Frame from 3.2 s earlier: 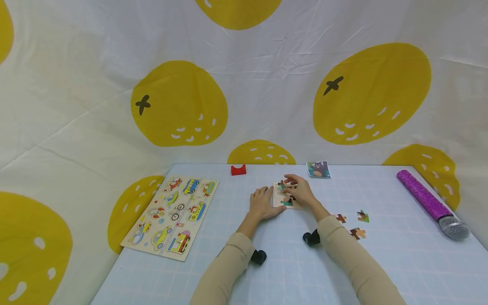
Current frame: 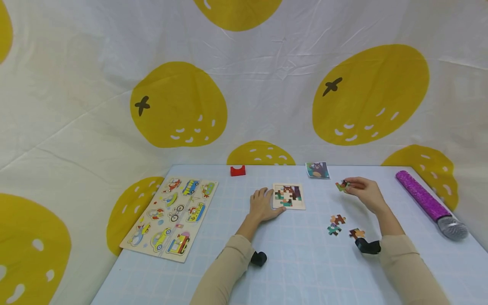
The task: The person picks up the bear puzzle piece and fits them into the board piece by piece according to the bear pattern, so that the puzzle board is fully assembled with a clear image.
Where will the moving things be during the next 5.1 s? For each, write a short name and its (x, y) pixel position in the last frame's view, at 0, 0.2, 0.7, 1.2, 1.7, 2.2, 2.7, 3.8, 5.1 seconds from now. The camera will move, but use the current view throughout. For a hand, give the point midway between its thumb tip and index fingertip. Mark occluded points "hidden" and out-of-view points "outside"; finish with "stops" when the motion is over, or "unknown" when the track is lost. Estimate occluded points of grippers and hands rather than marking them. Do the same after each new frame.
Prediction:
green corner puzzle piece: (342, 186) (331, 176) (310, 170) (298, 177) (291, 181) (281, 181) (280, 183) (289, 184) (292, 184)
right hand: (348, 185) (336, 177) (315, 173) (299, 173) (290, 178) (280, 179) (280, 182) (289, 182) (291, 184)

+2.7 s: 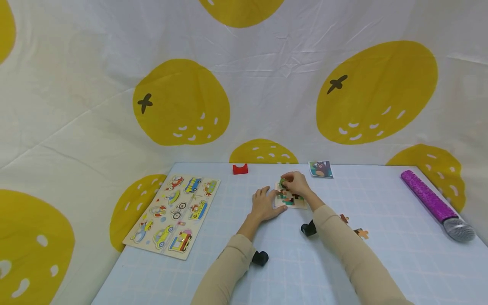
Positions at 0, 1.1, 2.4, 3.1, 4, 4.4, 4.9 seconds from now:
green corner puzzle piece: (283, 182) (292, 183) (295, 183) (297, 183) (296, 183) (295, 183) (285, 181)
left hand: (282, 200) (283, 194) (281, 195) (279, 188) (282, 193) (280, 196) (282, 198)
right hand: (282, 180) (292, 181) (294, 183) (295, 183) (295, 183) (296, 181) (284, 179)

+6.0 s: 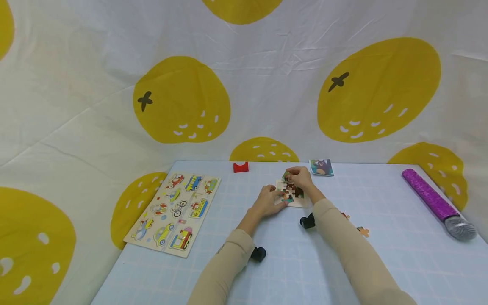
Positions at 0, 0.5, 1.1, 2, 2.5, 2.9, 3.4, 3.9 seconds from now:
green corner puzzle piece: (287, 176) (285, 178) (281, 183) stops
right hand: (287, 175) (286, 176) (281, 182) stops

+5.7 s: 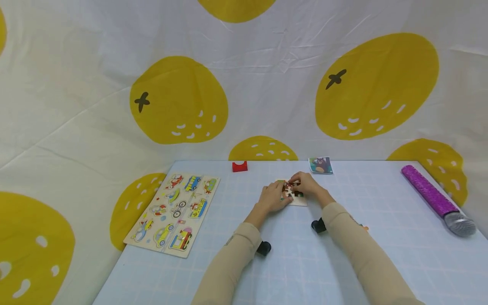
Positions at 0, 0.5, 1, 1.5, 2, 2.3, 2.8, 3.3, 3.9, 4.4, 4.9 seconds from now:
left hand: (288, 191) (289, 191) (288, 192) (289, 190) (287, 190) (288, 188) (283, 189) (279, 186) (283, 183) stops

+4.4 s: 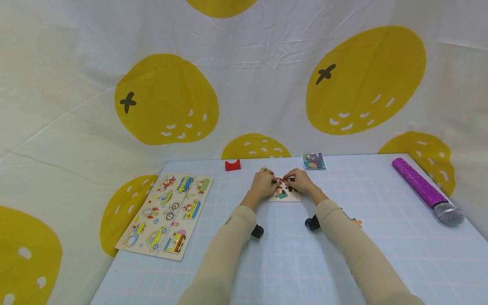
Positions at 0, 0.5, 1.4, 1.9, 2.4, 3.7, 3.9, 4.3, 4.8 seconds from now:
teal and orange edge puzzle piece: (281, 195) (281, 195) (281, 195) (281, 195) (281, 195) (285, 175) (286, 175) (287, 178) (288, 180)
right hand: (285, 181) (285, 181) (285, 182) (286, 181) (280, 192) (291, 171) (291, 172) (294, 174) (293, 181)

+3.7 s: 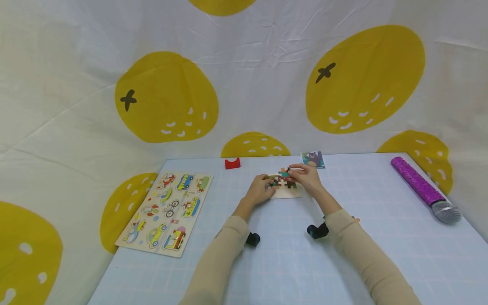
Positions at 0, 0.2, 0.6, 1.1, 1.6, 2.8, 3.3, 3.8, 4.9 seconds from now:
teal and orange edge puzzle piece: (284, 173) (285, 173) (287, 176) (288, 178) (285, 190) (312, 187) (312, 187) (312, 187) hidden
brown and peach bear-body puzzle piece: (336, 207) (336, 207) (336, 207) (336, 207) (336, 207) (336, 207) (334, 206) (305, 172) (282, 178)
right hand: (290, 169) (290, 170) (293, 173) (292, 179) (288, 188) unknown

